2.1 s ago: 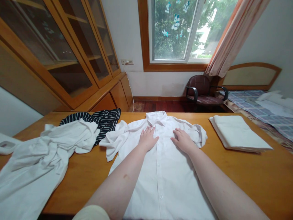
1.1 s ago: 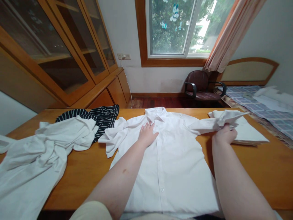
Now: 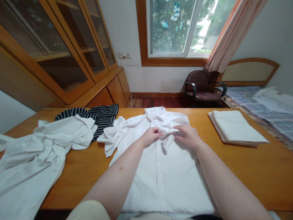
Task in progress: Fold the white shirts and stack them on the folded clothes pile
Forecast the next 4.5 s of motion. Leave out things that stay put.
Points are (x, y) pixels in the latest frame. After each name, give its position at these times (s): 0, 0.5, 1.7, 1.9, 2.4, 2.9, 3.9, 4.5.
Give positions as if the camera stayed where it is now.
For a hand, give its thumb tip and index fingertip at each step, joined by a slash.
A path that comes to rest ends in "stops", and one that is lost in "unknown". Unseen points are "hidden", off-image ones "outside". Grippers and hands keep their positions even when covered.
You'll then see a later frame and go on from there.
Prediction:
left hand: (164, 135)/(164, 133) (153, 124)/(153, 123) (156, 132)/(157, 132) (154, 130)/(154, 132) (135, 150)/(132, 157) (126, 158)/(124, 157) (147, 150)/(144, 143) (179, 120)/(178, 117)
right hand: (176, 136)/(174, 129) (185, 132)/(184, 131) (189, 126)/(190, 130) (186, 128)/(189, 132) (187, 129)/(188, 127) (186, 135)/(189, 130) (187, 130)/(188, 133) (186, 134)/(185, 133)

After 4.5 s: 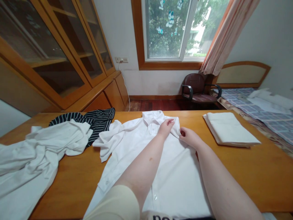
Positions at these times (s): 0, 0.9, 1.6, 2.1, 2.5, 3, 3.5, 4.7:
left hand: (174, 122)/(174, 120) (168, 117)/(165, 116) (171, 123)/(172, 116) (173, 125)/(171, 119) (168, 126)/(169, 123) (171, 127)/(176, 124) (174, 132)/(177, 126) (169, 145)/(173, 134)
right hand: (181, 137)/(180, 135) (181, 139)/(186, 140) (183, 134)/(185, 136) (180, 131)/(179, 127) (179, 131)/(177, 126) (182, 132)/(184, 133) (185, 130)/(188, 137) unknown

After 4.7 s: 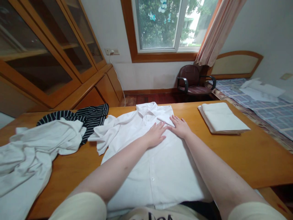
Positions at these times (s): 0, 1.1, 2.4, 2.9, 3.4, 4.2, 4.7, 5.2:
left hand: (165, 137)/(169, 127) (116, 182)/(123, 178) (112, 169)/(109, 175) (124, 159)/(126, 148) (143, 147)/(146, 135) (143, 148)/(146, 135) (143, 149)/(146, 136) (144, 119)/(144, 118)

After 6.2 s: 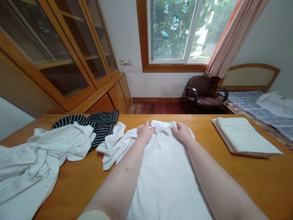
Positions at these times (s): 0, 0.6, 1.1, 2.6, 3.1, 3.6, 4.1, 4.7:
left hand: (154, 127)/(149, 120) (155, 127)/(154, 123) (153, 125)/(149, 117) (152, 124)/(150, 120) (155, 128)/(153, 117) (160, 132)/(161, 127) (164, 136)/(165, 126) (164, 136)/(164, 126)
right hand: (173, 127)/(173, 126) (174, 126)/(174, 125) (178, 125)/(178, 124) (177, 123)/(178, 123) (177, 123)/(177, 121) (172, 128)/(170, 128) (167, 134)/(166, 126) (169, 131)/(167, 125)

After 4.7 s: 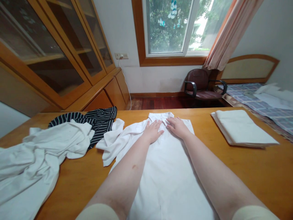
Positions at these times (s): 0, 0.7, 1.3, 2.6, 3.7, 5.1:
right hand: (168, 126)/(166, 120) (174, 116)/(171, 112) (171, 112)/(169, 113) (170, 118)/(169, 112) (179, 119)/(177, 116) (168, 122)/(168, 118)

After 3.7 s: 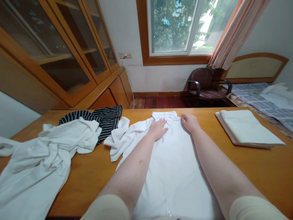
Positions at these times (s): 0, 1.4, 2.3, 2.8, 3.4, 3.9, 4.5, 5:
left hand: (167, 129)/(167, 121) (170, 127)/(172, 126) (171, 129)/(169, 130) (171, 127)/(169, 129) (171, 128)/(168, 129) (170, 127)/(171, 124) (159, 118)/(160, 114) (156, 116)/(155, 119)
right hand: (182, 118)/(181, 115) (172, 121)/(172, 117) (170, 124)/(171, 120) (171, 123)/(173, 118) (171, 122)/(173, 120) (170, 122)/(170, 122) (172, 122)/(173, 125) (170, 126)/(173, 126)

